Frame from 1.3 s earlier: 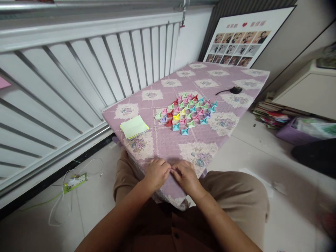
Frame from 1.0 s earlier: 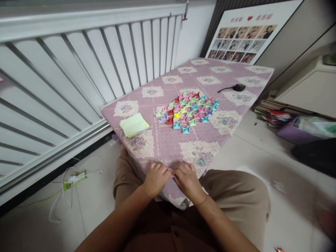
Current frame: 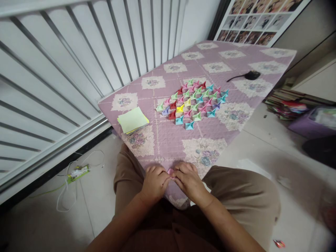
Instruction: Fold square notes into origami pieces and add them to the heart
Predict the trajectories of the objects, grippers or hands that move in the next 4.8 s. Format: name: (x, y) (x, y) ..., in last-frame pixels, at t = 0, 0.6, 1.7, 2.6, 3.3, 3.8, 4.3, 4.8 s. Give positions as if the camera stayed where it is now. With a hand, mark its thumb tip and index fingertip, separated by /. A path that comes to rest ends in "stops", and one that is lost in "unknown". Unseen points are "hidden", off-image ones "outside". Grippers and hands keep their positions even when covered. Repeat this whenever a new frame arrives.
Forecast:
pink origami piece: (171, 172) (170, 172) (170, 172) (170, 172) (172, 173) (173, 177) (174, 176) (177, 174)
left hand: (169, 177)/(170, 177) (166, 175)/(166, 178) (168, 172)/(165, 174) (171, 171)/(165, 172) (170, 177)/(166, 174) (170, 176)/(169, 178) (172, 175)/(170, 177) (171, 171)/(171, 174)
right hand: (172, 176)/(171, 176) (174, 172)/(177, 175) (171, 168)/(178, 174) (175, 169)/(178, 172) (173, 175)/(176, 171) (176, 176)/(176, 175) (175, 175)/(176, 177) (181, 172)/(181, 176)

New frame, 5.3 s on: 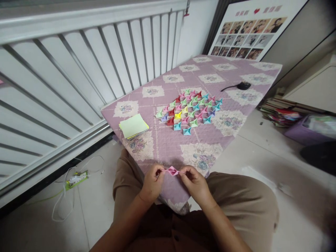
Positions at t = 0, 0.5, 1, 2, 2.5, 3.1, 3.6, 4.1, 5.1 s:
pink origami piece: (172, 171) (173, 171) (172, 170) (175, 169) (184, 166) (211, 148) (210, 148) (212, 148) (210, 139)
left hand: (163, 171)/(165, 172) (164, 172)/(166, 172) (166, 170)/(170, 168) (167, 170)/(170, 167) (175, 166)/(178, 167) (202, 145)/(202, 146) (190, 149)/(193, 145) (203, 148)/(207, 142) (199, 147)/(204, 143)
right hand: (180, 172)/(181, 174) (182, 172)/(181, 173) (177, 170)/(176, 168) (189, 169)/(186, 167) (197, 164)/(194, 165) (217, 141)/(213, 140) (221, 147)/(219, 146) (213, 154)/(214, 148) (219, 143)/(218, 144)

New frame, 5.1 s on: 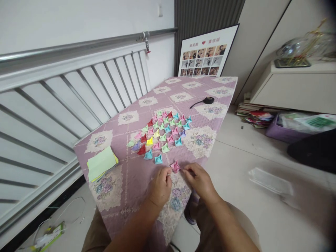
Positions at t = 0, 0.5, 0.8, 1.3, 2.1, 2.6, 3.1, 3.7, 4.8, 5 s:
pink origami piece: (175, 167) (175, 165) (175, 164) (176, 154) (174, 151) stops
right hand: (185, 169)/(185, 171) (177, 172)/(176, 172) (175, 169)/(174, 169) (175, 157)/(174, 160) (173, 154)/(172, 156) (176, 155)/(182, 146) (172, 156)/(179, 143) (172, 155)/(179, 143) (174, 155)/(182, 142) (174, 155)/(182, 143)

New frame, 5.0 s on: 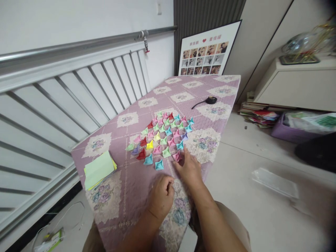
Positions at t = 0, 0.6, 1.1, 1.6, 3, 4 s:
right hand: (176, 160)/(184, 147) (180, 162)/(181, 154) (180, 161)/(180, 155) (179, 161)/(180, 154) (178, 161)/(180, 157) (182, 157)/(185, 154)

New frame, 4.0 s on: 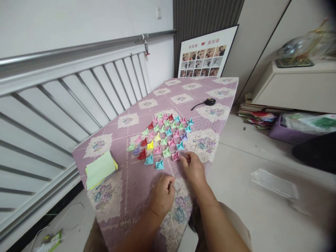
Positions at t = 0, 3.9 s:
left hand: (170, 184)/(175, 181) outside
right hand: (182, 157)/(185, 154) (170, 183)/(173, 176)

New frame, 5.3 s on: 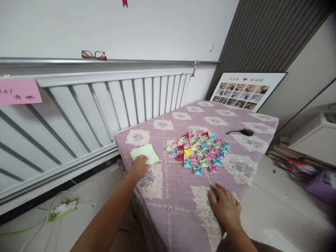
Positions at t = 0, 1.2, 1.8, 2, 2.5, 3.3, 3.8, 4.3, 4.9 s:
light green square note: (144, 154) (144, 154) (173, 193) (179, 203) (185, 212) (181, 205) stops
left hand: (149, 165)/(148, 162) (144, 159)/(147, 158) (173, 206)/(177, 203) (179, 219)/(182, 214) (177, 229)/(179, 208) (165, 205)/(161, 186) (178, 219)/(183, 208) (170, 227)/(171, 201) (166, 214)/(170, 199)
right hand: (211, 192)/(211, 187) (211, 192)/(211, 188) (211, 196)/(210, 190) (203, 208)/(201, 200) (200, 225)/(194, 218) (193, 209)/(196, 215) (193, 208)/(197, 215) (199, 209)/(198, 203) (180, 217)/(176, 209)

